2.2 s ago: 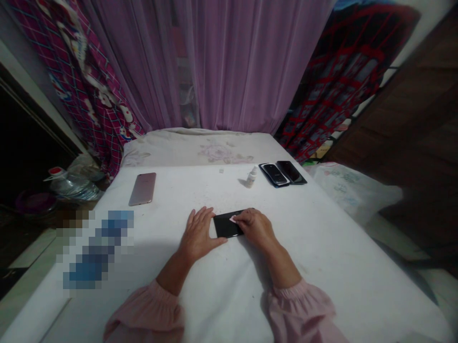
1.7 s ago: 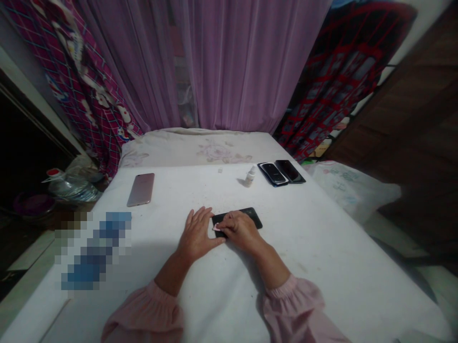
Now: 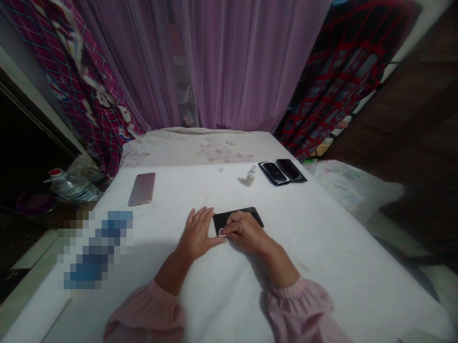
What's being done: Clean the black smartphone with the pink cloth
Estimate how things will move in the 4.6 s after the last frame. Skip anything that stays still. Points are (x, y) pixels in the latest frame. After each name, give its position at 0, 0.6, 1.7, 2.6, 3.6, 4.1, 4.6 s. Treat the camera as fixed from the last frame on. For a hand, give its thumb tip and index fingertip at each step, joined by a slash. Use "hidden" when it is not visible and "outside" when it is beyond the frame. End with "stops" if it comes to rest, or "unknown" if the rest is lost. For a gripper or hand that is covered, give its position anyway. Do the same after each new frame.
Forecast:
black smartphone: (238, 222) (238, 222) (234, 201) stops
small pink cloth: (222, 232) (252, 213) (260, 188) hidden (260, 194) (256, 193) (256, 199)
left hand: (224, 238)/(216, 214) (222, 238)/(221, 214) (218, 209)/(219, 210) stops
right hand: (224, 233)/(219, 235) (255, 215)/(250, 214) (265, 193)/(260, 187) (225, 208)/(218, 198) (264, 197)/(258, 193) (258, 195)/(254, 192) (258, 200)/(253, 197)

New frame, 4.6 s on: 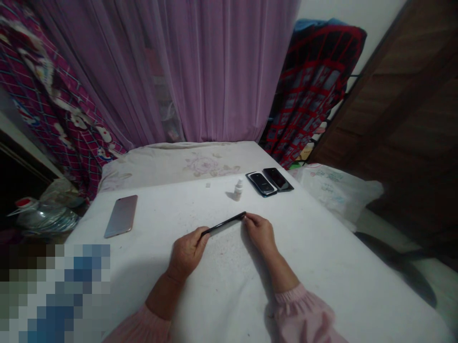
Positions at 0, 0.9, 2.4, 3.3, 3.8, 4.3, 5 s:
black smartphone: (223, 224) (232, 238) (226, 238) stops
small pink cloth: (245, 215) (248, 214) (235, 233) (236, 239) (231, 222) (236, 241) (230, 222)
left hand: (206, 235)/(210, 231) (220, 259)/(222, 242) (220, 253)/(219, 229) stops
right hand: (247, 217)/(242, 214) (251, 215)/(247, 212) (241, 235)/(233, 235) (239, 239)/(234, 240) (236, 224)/(230, 223) (240, 242)/(234, 243) (235, 223)/(230, 222)

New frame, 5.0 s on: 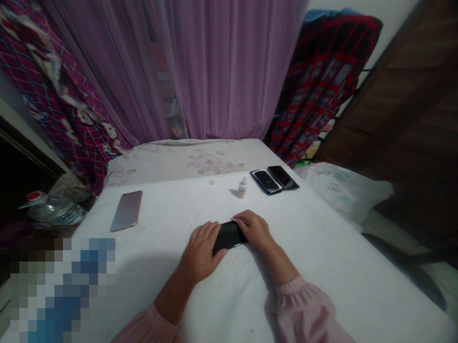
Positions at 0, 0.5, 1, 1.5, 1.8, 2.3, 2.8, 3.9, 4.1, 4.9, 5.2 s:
small pink cloth: (234, 219) (239, 238) (234, 219) (240, 237) (235, 225) (238, 215) (240, 216) (247, 215) (246, 215) (251, 222) (252, 223)
left hand: (224, 248)/(222, 226) (224, 248)/(222, 226) (224, 249)/(222, 226) (223, 247)/(221, 226) (224, 248)/(222, 226) (219, 249)/(218, 226) (226, 250)/(222, 226) (224, 254)/(218, 229) (224, 254)/(216, 229) (223, 258)/(214, 230) (225, 263)/(216, 233)
right hand: (239, 220)/(233, 219) (242, 238)/(237, 238) (238, 220)/(232, 219) (241, 237)/(238, 238) (239, 227)/(233, 227) (242, 215)/(238, 213) (243, 218)/(238, 216) (250, 216)/(247, 214) (250, 218)/(247, 216) (255, 228)/(248, 221) (255, 231)/(249, 222)

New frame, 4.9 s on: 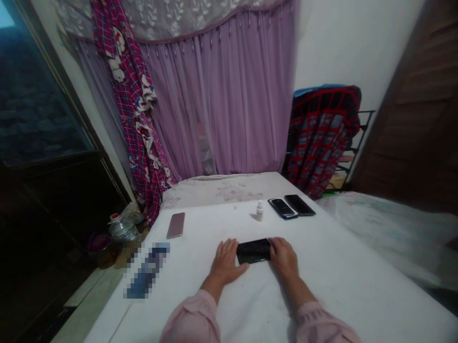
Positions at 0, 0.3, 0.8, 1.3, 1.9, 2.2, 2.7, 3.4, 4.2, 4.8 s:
black smartphone: (254, 251) (254, 255) (255, 260) (256, 262) (255, 261) (253, 260) (256, 260) (260, 260) stops
small pink cloth: (269, 240) (268, 238) (267, 245) (268, 250) (267, 247) (261, 246) (268, 246) (272, 249) (259, 249) (258, 249)
left hand: (246, 265)/(238, 244) (247, 269)/(240, 246) (250, 276)/(242, 247) (250, 280)/(244, 250) (247, 279)/(243, 250) (246, 275)/(243, 249) stops
right hand: (273, 245)/(267, 240) (271, 245)/(267, 238) (270, 254)/(266, 246) (271, 254)/(267, 249) (272, 250)/(267, 246) (265, 249)/(260, 246) (270, 248)/(266, 247) (274, 248)/(270, 247) (260, 249)/(256, 248) (260, 248)/(256, 248)

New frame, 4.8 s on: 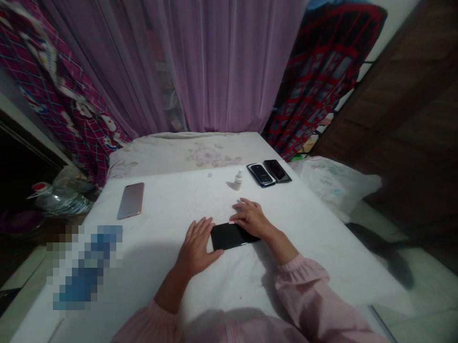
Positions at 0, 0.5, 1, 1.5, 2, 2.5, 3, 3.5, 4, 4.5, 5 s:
black smartphone: (233, 235) (233, 235) (233, 235) (223, 224) (224, 226) (225, 226) (224, 226) (224, 226) (224, 226) (224, 229) (218, 233)
small pink cloth: (232, 222) (226, 224) (229, 223) (247, 210) (239, 214) (242, 215) (240, 214) (235, 216) (234, 211) (232, 212) (231, 224)
left hand: (218, 248)/(216, 224) (218, 247)/(216, 224) (218, 247)/(216, 225) (219, 243)/(206, 227) (220, 249)/(219, 229) (218, 248)/(218, 229) (217, 248)/(218, 229) (216, 248)/(219, 229) (216, 248)/(219, 229) (209, 244)/(217, 230) (213, 233)/(212, 223)
right hand: (234, 221)/(229, 221) (229, 223)/(224, 223) (233, 222)/(228, 222) (252, 211)/(246, 208) (241, 218)/(236, 215) (244, 218)/(238, 216) (242, 217)/(237, 215) (238, 221)/(231, 219) (236, 215)/(231, 214) (237, 212)/(230, 212) (236, 227)/(228, 226)

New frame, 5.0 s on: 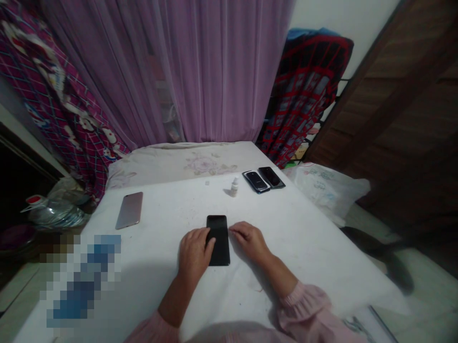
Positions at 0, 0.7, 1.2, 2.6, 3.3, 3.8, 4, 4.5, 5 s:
small pink cloth: (230, 230) (228, 217) (223, 214) (226, 217) (223, 222) (227, 236) (223, 221) stops
left hand: (212, 239)/(211, 230) (225, 253)/(214, 228) (217, 255)/(215, 226) (206, 244)/(203, 223) stops
right hand: (235, 233)/(227, 232) (231, 218)/(226, 217) (226, 216)/(220, 215) (230, 218)/(225, 218) (231, 225)/(220, 225) (234, 237)/(222, 236) (231, 225)/(220, 224) (230, 224)/(220, 224) (226, 222)/(217, 222)

